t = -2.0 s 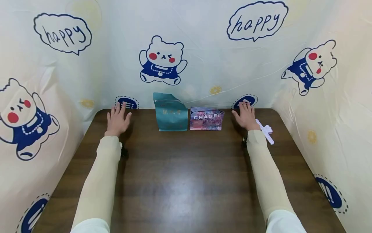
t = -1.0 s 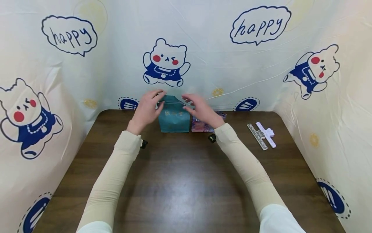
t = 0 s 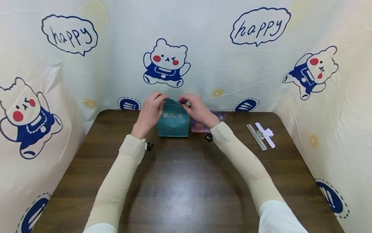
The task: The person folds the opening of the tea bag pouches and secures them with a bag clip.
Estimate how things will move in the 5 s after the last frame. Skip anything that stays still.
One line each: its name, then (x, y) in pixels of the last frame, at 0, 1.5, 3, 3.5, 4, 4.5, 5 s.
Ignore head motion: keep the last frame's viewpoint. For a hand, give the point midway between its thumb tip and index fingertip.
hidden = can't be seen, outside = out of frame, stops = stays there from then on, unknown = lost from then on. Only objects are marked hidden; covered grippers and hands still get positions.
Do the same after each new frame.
teal tea pouch: (174, 119) (181, 133) stops
left hand: (162, 100) (176, 116) (184, 120) stops
right hand: (173, 104) (183, 119) (185, 121) (187, 122) (188, 123) (187, 123) (186, 120)

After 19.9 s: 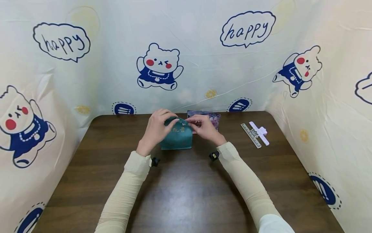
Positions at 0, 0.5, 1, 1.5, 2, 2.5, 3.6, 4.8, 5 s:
right hand: (182, 123) (176, 122) (175, 120) (174, 119) (176, 121) (175, 122) (175, 120) (177, 123) (177, 123)

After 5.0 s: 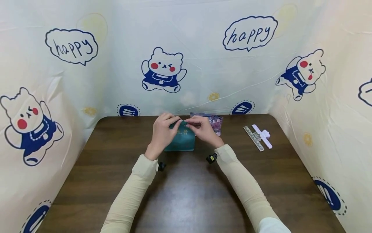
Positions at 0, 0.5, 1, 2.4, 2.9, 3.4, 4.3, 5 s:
right hand: (180, 124) (183, 126) (184, 126) (186, 128) (186, 128) (201, 129) (247, 137) (251, 138)

